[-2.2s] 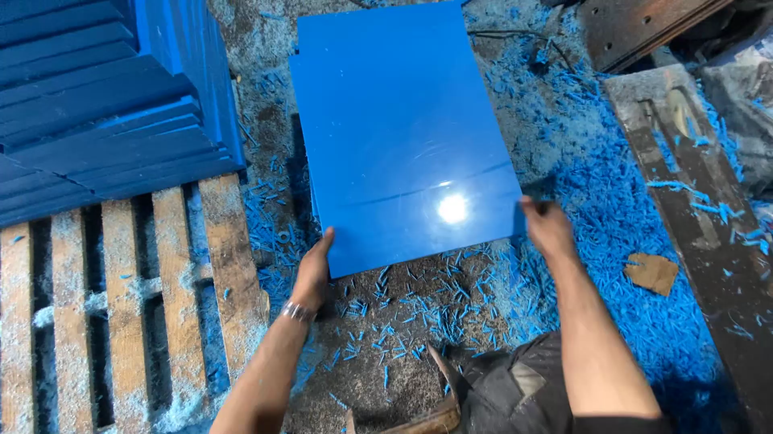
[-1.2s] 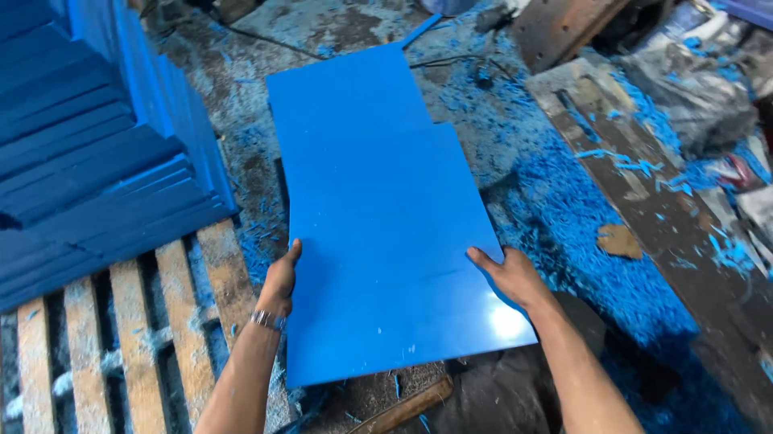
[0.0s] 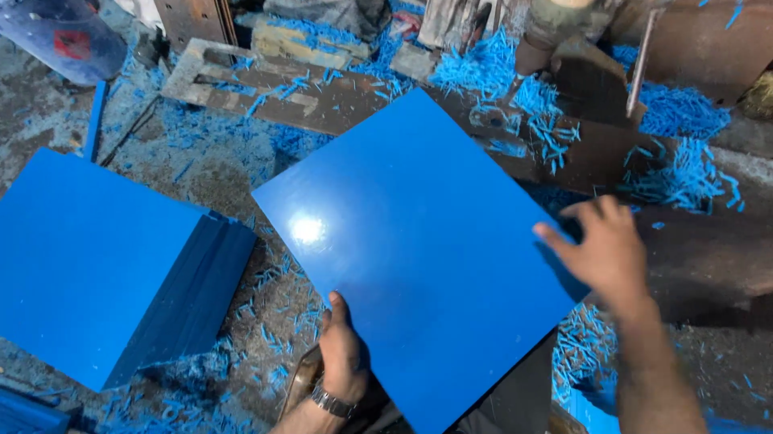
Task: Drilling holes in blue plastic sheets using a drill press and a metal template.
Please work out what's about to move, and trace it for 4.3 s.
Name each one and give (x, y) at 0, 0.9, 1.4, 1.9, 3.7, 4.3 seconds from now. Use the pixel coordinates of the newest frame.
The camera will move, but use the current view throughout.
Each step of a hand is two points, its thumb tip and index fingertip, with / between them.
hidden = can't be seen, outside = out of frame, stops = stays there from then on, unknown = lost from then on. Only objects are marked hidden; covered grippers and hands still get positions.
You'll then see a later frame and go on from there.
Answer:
blue plastic sheet: (423, 247) (465, 276) (464, 272) (462, 268) (352, 176) hidden
metal template plate with four holes: (688, 265) (688, 265) (701, 242) (696, 264) (508, 269) (475, 268)
left hand: (332, 300)/(338, 309) (458, 406)/(466, 414) unknown
right hand: (537, 235)/(570, 216) (612, 233)/(622, 237) (718, 213)/(696, 230) outside (693, 311)/(686, 294) (615, 272)/(616, 267)

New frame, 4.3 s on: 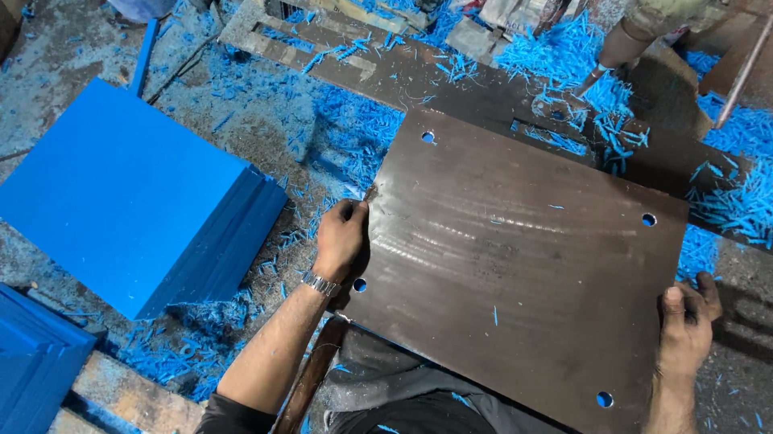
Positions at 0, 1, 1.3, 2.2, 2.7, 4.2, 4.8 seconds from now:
metal template plate with four holes: (513, 265) (487, 255) (504, 247) (502, 249) (493, 253) (454, 196) (455, 198)
left hand: (363, 206)/(362, 210) (357, 215)/(344, 217) (362, 180)/(359, 175) (393, 205)/(381, 171) (377, 206)/(360, 193) (335, 184)/(317, 197) (336, 183)/(319, 198)
right hand: (669, 295)/(668, 290) (719, 304)/(735, 291) outside/(772, 285) (653, 315)/(664, 283) (646, 324)/(663, 312) (605, 219)/(601, 249) (610, 221)/(601, 249)

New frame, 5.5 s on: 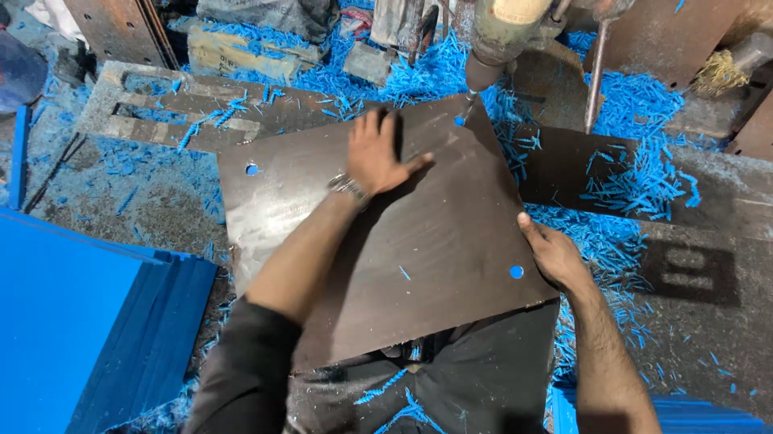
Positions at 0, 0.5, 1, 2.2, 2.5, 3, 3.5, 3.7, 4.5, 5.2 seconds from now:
drill press feed lever: (595, 76) (595, 76) hidden (640, 87) (636, 87) (634, 92) (626, 94) (628, 96) (622, 79) (612, 85)
left hand: (427, 160)/(396, 114) (455, 152)/(408, 105) stops

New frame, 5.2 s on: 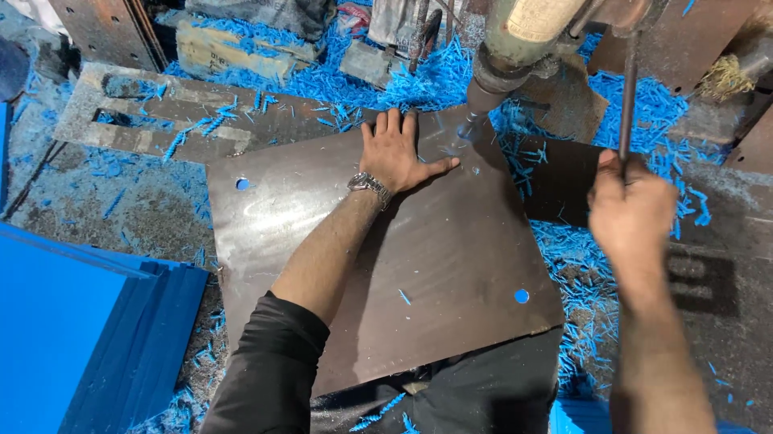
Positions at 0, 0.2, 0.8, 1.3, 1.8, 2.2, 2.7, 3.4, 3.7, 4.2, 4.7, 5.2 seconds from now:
drill press feed lever: (628, 99) (625, 98) (619, 96) (611, 102) (603, 97) (602, 100) (597, 98) (589, 107) (589, 103) (587, 101) (586, 93) (581, 88)
right hand: (610, 157)/(601, 188) (603, 157)/(598, 181) (592, 157)/(584, 176) (584, 148)/(577, 171) (576, 141)/(564, 167) (567, 145)/(554, 172) (562, 150)/(549, 168) (559, 141)/(548, 161) (559, 136)/(546, 155) (557, 126)/(547, 146) (556, 113)/(546, 131) (555, 105)/(547, 122)

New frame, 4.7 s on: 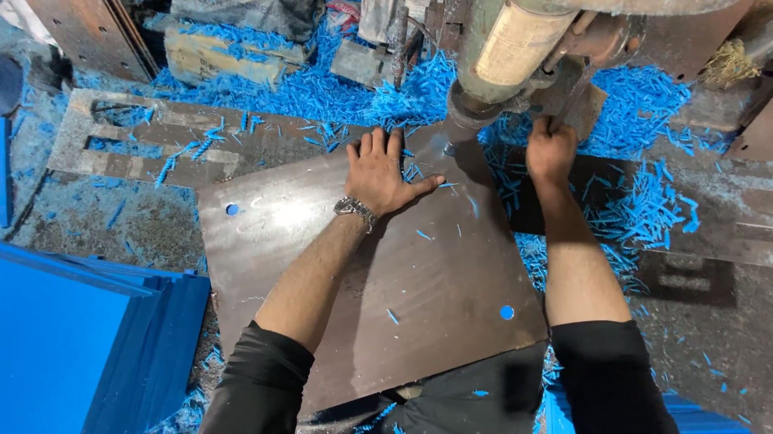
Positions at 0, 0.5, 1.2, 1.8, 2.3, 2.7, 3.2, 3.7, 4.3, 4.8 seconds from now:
drill press feed lever: (572, 96) (568, 91) (563, 82) (561, 79) (561, 72) (561, 73) hidden hidden hidden hidden
right hand: (542, 118)/(534, 135) (542, 109)/(535, 126) (539, 84)/(533, 99) (536, 84)/(543, 80) (543, 64)/(546, 63) (550, 52)/(547, 54) (566, 52)/(556, 42) (546, 21)/(528, 22) (520, 27)/(514, 45) (530, 67)/(540, 84)

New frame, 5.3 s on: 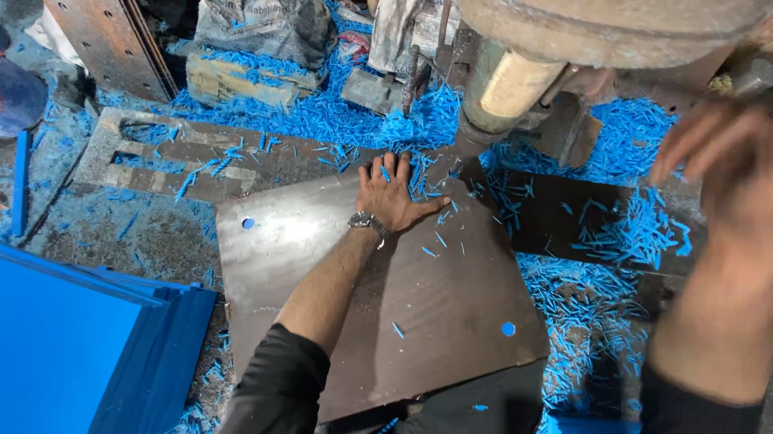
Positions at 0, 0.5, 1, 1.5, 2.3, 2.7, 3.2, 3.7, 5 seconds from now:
metal template plate with four holes: (377, 280) (374, 285) (368, 288) (334, 278) (315, 269) (313, 272) (325, 333) (378, 320) (390, 303)
drill press feed lever: (664, 87) (580, 168) stops
left hand: (448, 204)/(403, 154) (499, 243)/(469, 204) (403, 420)/(413, 356) (294, 398)/(286, 347) (206, 319)/(171, 324) (204, 314)/(163, 316) (203, 327)/(187, 309) (262, 288)/(253, 262) (281, 271)/(265, 248)
right hand: outside/(695, 173) (582, 247)/(563, 267) (528, 317)/(540, 306) (464, 352)/(491, 356) (366, 331)/(355, 294) (448, 255)/(474, 230) unknown

